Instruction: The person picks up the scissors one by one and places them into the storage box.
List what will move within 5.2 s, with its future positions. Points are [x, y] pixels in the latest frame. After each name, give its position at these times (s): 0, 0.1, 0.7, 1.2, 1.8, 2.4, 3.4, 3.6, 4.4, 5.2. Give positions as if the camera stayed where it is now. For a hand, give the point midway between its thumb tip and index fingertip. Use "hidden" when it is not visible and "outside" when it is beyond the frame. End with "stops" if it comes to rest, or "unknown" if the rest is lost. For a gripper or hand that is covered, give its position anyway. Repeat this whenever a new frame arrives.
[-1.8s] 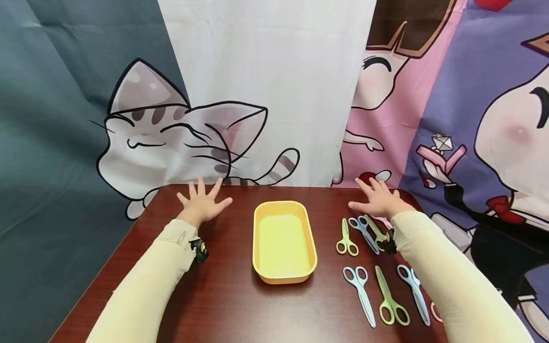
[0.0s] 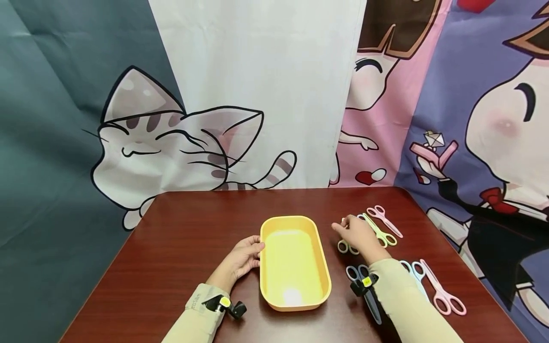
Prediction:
small green scissors: [347, 241] [347, 241] [346, 236] [331, 218] [292, 226] [291, 240] [292, 245] stops

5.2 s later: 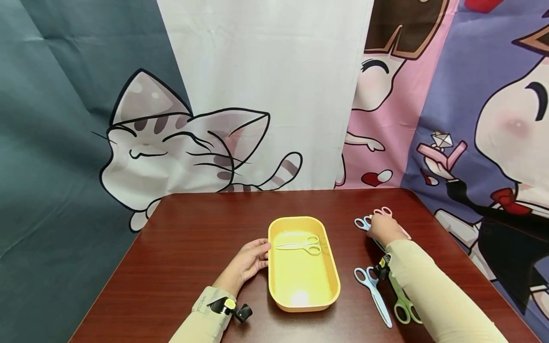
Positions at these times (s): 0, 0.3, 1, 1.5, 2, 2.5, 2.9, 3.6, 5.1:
small blue scissors: [370, 230] [369, 229] [335, 211] [297, 225] [290, 251] [290, 260] stops
right hand: [372, 233] [374, 233] [340, 220] [304, 231] [298, 253] [298, 260] [298, 260] [298, 258] [296, 250]

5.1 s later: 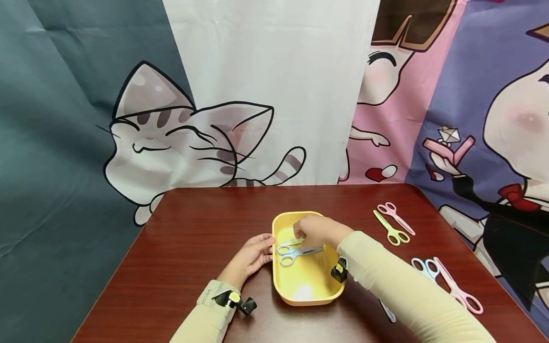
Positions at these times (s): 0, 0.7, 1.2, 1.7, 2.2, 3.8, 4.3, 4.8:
small green scissors: [391, 230] [391, 230] [391, 230] [391, 230] [391, 230] [389, 229] [363, 222] [334, 214]
right hand: [300, 246] [298, 252] [296, 251] [293, 250] [292, 250] [387, 224] unknown

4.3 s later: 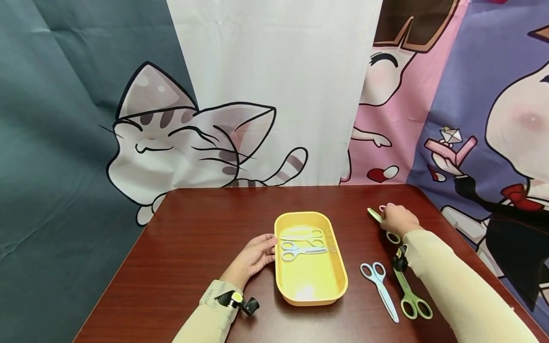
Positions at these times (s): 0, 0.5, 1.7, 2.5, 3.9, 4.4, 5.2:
small green scissors: [367, 223] [337, 215] [303, 266] stops
small pink scissors: [387, 208] [387, 208] [387, 208] [387, 208] [396, 215] [369, 221] [314, 234]

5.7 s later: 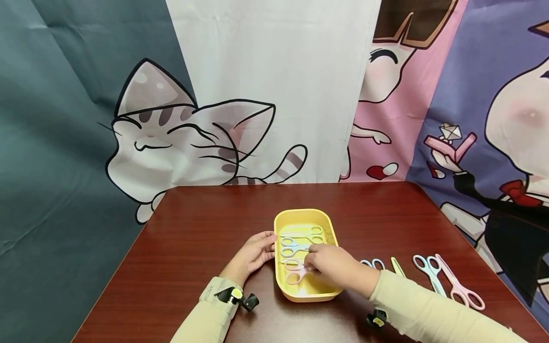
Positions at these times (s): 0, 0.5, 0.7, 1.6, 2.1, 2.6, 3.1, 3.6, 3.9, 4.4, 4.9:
yellow plastic storage box: [309, 255] [309, 255] [309, 255] [309, 255] [309, 255] [309, 255] [309, 256] [305, 250] [305, 247] [303, 242] [303, 242]
large blue scissors: [373, 266] [373, 266] [373, 266] [377, 277] [379, 283] [378, 279] [366, 232] [317, 208] [302, 217] [296, 223] [295, 224]
left hand: [276, 238] [275, 238] [276, 238] [275, 238] [275, 238] [276, 238] [275, 238] [276, 231] [275, 227] stops
right hand: [311, 272] [309, 279] [309, 279] [325, 252] [382, 280] [382, 282] [367, 237] [318, 213] [304, 221] [298, 226] [299, 226]

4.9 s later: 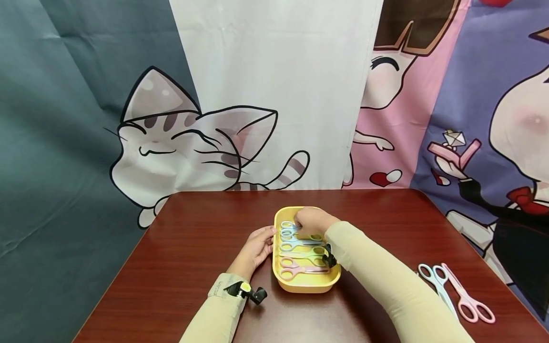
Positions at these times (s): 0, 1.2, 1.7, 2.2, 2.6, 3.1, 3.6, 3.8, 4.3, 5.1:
large green scissors: [409, 299] [409, 299] [412, 302] [414, 301] [383, 251] [323, 223] [306, 239] stops
right hand: [301, 232] [351, 217] [411, 286] [411, 288] [381, 249] [321, 222] [300, 233] [299, 237] [297, 240] [310, 217]

